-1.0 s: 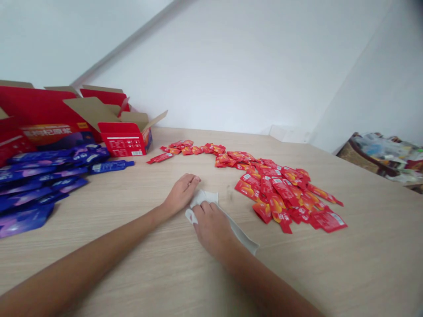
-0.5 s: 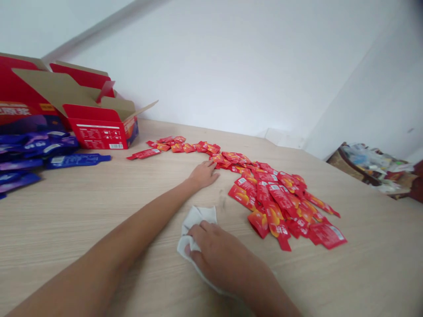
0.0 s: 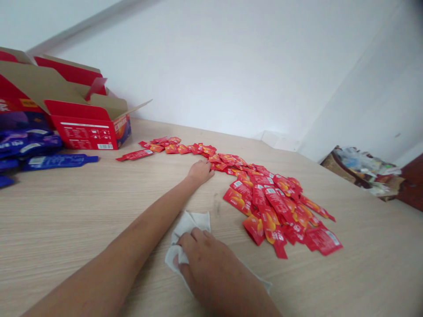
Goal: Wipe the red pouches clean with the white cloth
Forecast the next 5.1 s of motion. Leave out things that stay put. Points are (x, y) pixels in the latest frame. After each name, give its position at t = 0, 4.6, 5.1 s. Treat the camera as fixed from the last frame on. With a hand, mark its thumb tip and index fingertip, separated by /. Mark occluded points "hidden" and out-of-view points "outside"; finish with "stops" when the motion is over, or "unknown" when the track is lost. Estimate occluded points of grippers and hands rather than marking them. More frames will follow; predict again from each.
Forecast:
white cloth: (188, 236) outside outside
right hand: (180, 263)/(178, 253) outside outside

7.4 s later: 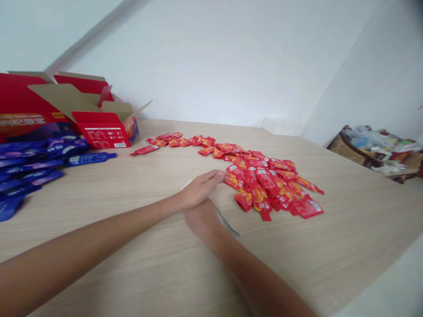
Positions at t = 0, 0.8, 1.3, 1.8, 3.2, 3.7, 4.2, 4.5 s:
white cloth: (223, 220) (193, 196) (192, 196) (193, 200) (153, 226) (136, 242) (122, 257) (156, 219)
red pouch: (145, 150) (145, 151) (154, 156) (134, 241) hidden hidden (153, 236) (137, 265)
left hand: (228, 175)/(229, 178) (161, 154)/(156, 146) (152, 160)/(148, 157) (123, 224)/(136, 223) unknown
right hand: (187, 202)/(182, 195) (189, 208)/(187, 206) (188, 207)/(187, 206) (188, 206)/(188, 206) (140, 258)/(135, 246) (127, 279)/(122, 265) (120, 289)/(112, 278) (154, 237)/(149, 230)

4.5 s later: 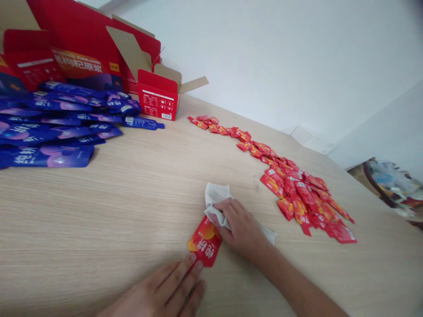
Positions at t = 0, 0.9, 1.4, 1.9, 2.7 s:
white cloth: (218, 203) (230, 198) (233, 191) (242, 186) (240, 183)
red pouch: (206, 240) (209, 235) (209, 233) (212, 233) (208, 206)
left hand: (192, 313)/(205, 286) (194, 316)/(206, 287) (195, 311)/(208, 285) (197, 294)/(214, 253) (195, 229)/(204, 216)
right hand: (217, 219)/(213, 211) (226, 209)/(224, 205) (230, 201)/(228, 195) (242, 186)/(240, 183) (239, 184)/(237, 181)

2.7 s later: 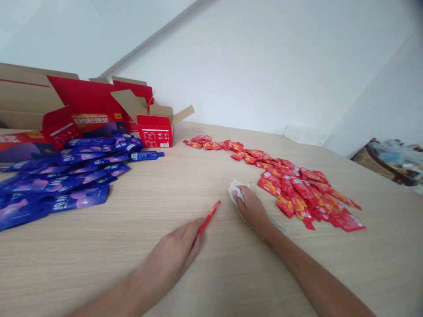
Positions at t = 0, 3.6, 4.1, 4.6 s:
white cloth: (237, 191) (213, 230) (228, 205) (227, 198)
red pouch: (209, 217) (211, 263) (213, 250) (215, 236)
left hand: (200, 239)/(207, 226) (210, 314)/(217, 298) unknown
right hand: (236, 193)/(235, 190) (214, 256)/(206, 246) (227, 214)/(223, 208) (228, 210)/(224, 203)

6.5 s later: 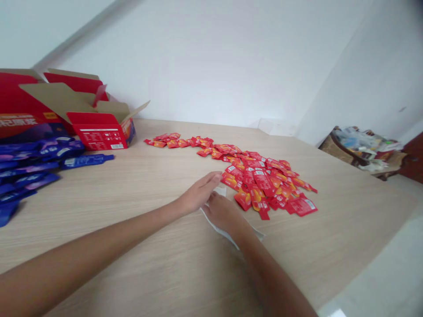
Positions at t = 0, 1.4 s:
white cloth: (217, 220) (208, 202)
left hand: (223, 175)/(225, 175) (206, 156)/(202, 153)
right hand: (204, 204)/(203, 197) (202, 211)/(201, 210)

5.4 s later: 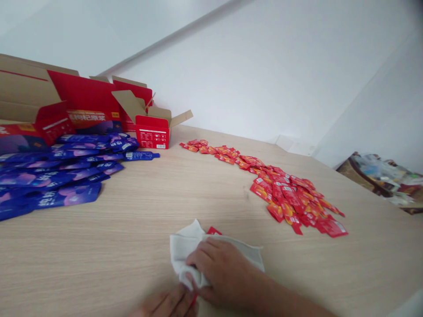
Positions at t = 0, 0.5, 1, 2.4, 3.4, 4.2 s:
white cloth: (192, 248) (201, 237) (205, 232) (219, 207) (212, 210) (198, 233)
red pouch: hidden hidden (197, 263) (201, 252) (200, 250) (192, 268)
right hand: (192, 280)/(192, 266) (197, 266)/(195, 257) (203, 248)/(200, 239) (214, 218)/(212, 212) (208, 220)/(207, 214) (193, 262)/(189, 250)

